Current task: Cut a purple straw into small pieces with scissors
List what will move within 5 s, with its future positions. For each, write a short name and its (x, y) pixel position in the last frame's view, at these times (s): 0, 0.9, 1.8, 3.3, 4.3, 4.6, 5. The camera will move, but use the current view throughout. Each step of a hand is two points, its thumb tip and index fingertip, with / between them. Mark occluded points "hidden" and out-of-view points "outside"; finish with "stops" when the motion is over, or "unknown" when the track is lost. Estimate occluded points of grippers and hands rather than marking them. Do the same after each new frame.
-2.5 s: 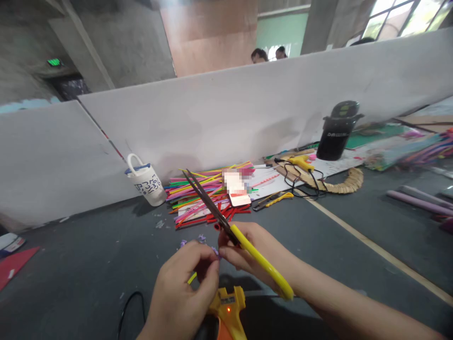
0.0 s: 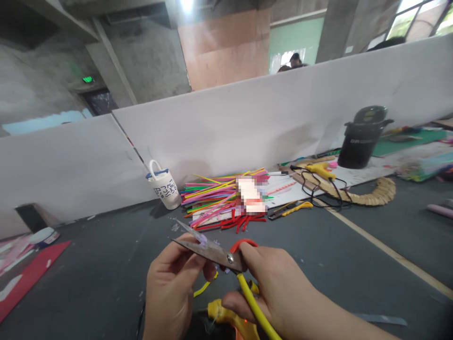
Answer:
scissors with yellow and red handles: (235, 263) (234, 258) (234, 257) (234, 256) (234, 260) (234, 260) (241, 245)
left hand: (206, 247)/(203, 243) (206, 249)/(203, 248) (209, 247)/(206, 242) (204, 248)/(203, 245) (207, 250)/(206, 247) (208, 251)/(206, 251) (208, 250)/(207, 254)
right hand: (219, 304)/(240, 275) (222, 298)/(240, 270) (220, 297)/(241, 266) (221, 290)/(242, 263) (219, 299)/(241, 269) (220, 298)/(243, 271) (232, 265)/(245, 268)

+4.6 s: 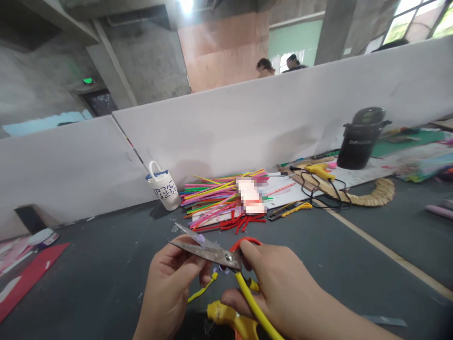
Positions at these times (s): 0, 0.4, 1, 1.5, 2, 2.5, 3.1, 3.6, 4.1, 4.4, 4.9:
scissors with yellow and red handles: (234, 262) (241, 246) (244, 237) (251, 226) (248, 229) (242, 244) (235, 254) (234, 261) stops
small purple straw piece: (200, 240) (208, 249) (234, 261) (233, 260) (233, 260) (231, 256) (205, 230) (202, 239) stops
left hand: (207, 253)/(206, 252) (208, 252)/(207, 256) (231, 269)/(235, 277) (236, 265)/(233, 274) (232, 265)/(232, 278) (237, 270)/(236, 273) (210, 246)/(209, 246) (211, 248)/(206, 245) (207, 249)/(202, 255) (206, 251)/(201, 250) (206, 251)/(203, 247)
right hand: (220, 300)/(242, 272) (232, 266)/(245, 269) (244, 268)/(245, 266) (239, 253)/(242, 258) (236, 257)/(243, 260) (238, 264)/(242, 268) (219, 293)/(240, 264) (219, 302)/(237, 268) (220, 296)/(235, 267) (221, 298)/(237, 272) (220, 304)/(239, 275)

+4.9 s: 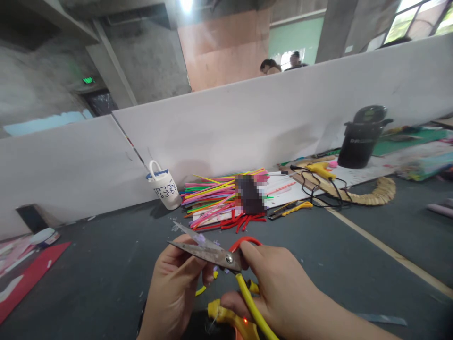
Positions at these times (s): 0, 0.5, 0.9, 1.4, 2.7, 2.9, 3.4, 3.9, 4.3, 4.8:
scissors with yellow and red handles: (234, 263) (233, 261) (234, 263) (233, 265) (233, 263) (234, 263) (238, 255) (243, 231) (240, 224) (245, 214)
small purple straw piece: (200, 241) (199, 240) (200, 243) (200, 242) (199, 240) (202, 238) (208, 250) (225, 254) (219, 255) (221, 247)
left hand: (206, 250)/(203, 246) (205, 251)/(203, 244) (204, 251)/(203, 246) (206, 251)/(202, 253) (208, 254)/(203, 253) (211, 251)/(202, 245) (213, 253)/(208, 255) (225, 259)/(226, 270) (220, 255)/(221, 263) (224, 250)/(222, 256)
right hand: (220, 302)/(239, 274) (219, 300)/(239, 270) (219, 304)/(239, 271) (219, 302)/(238, 274) (217, 302)/(238, 273) (219, 303)/(238, 275) (226, 272)/(229, 289) (232, 255)/(231, 257) (228, 245)/(228, 249) (227, 228)/(237, 245)

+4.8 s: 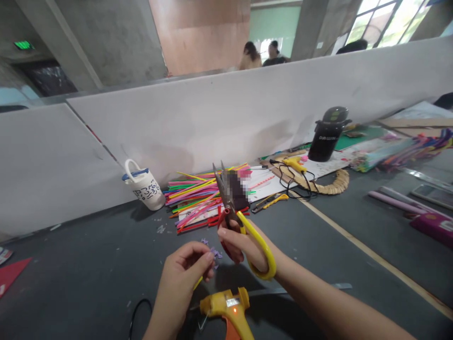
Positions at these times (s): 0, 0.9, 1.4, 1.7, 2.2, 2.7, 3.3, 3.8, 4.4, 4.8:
scissors with yellow and red handles: (234, 216) (224, 235) (222, 234) (217, 249) (214, 260) stops
small purple straw piece: (212, 251) (213, 255) (212, 254) (189, 229) (184, 242) (184, 243) stops
left hand: (215, 254)/(212, 260) (219, 259)/(217, 258) (215, 256)/(215, 256) (187, 246)/(185, 250) (189, 253)/(182, 256) (190, 254)/(183, 252) (188, 252)/(184, 252) (187, 252)/(185, 251) (186, 253)/(178, 254) (187, 256)/(183, 258)
right hand: (217, 232)/(227, 247) (216, 253)/(216, 255) (215, 250)/(216, 249) (204, 279)/(221, 253) (200, 292)/(219, 264) (198, 298)/(217, 263) (198, 296)/(218, 263) (198, 293)/(219, 266) (201, 295)/(219, 265) (200, 290)/(219, 263)

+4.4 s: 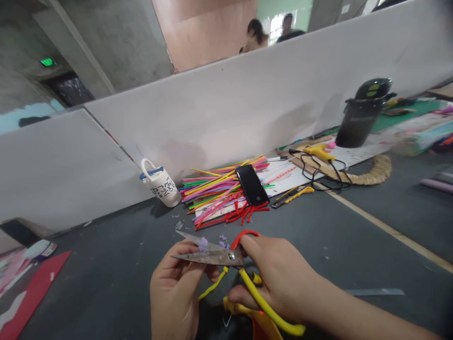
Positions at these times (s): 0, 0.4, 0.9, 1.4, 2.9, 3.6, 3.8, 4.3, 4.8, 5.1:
scissors with yellow and red handles: (236, 260) (234, 261) (235, 261) (234, 261) (234, 259) (235, 260) (234, 260) (245, 243) (249, 235) (250, 231)
small purple straw piece: (203, 245) (203, 244) (203, 243) (202, 242) (202, 242) (202, 242) (202, 242) (209, 248) (240, 259) (241, 259)
left hand: (207, 253)/(199, 254) (209, 255)/(204, 258) (208, 252)/(204, 255) (208, 251)/(204, 252) (205, 251)/(202, 255) (207, 248)/(203, 249) (205, 249)/(203, 250) (210, 250)/(207, 253) (240, 266)/(243, 275) (240, 259)/(245, 269)
right hand: (225, 297)/(242, 264) (224, 291)/(241, 262) (223, 291)/(241, 263) (222, 295)/(242, 263) (223, 292)/(241, 264) (223, 289)/(241, 265) (223, 290)/(241, 264) (231, 263)/(247, 267) (247, 260)/(249, 261) (247, 255)/(248, 259)

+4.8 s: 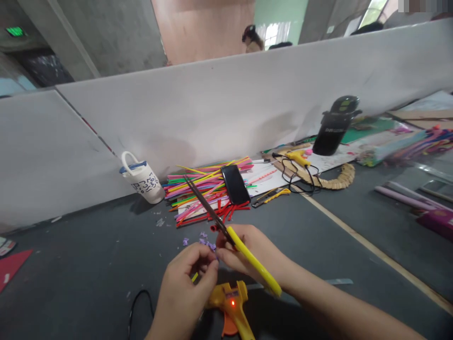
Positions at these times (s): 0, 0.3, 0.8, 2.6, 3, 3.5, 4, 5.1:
scissors with yellow and red handles: (226, 231) (227, 228) (233, 219) (225, 217) (224, 214) (210, 231) (210, 237) (215, 239)
small purple straw piece: (185, 242) (185, 242) (185, 242) (185, 242) (185, 242) (204, 240) (203, 247) hidden
right hand: (222, 256)/(223, 256) (222, 251)/(222, 255) (221, 242)/(222, 249) (220, 233)/(221, 227) (219, 231)/(219, 225) (206, 247)/(207, 243) (209, 248)/(206, 245) (217, 248)/(215, 251)

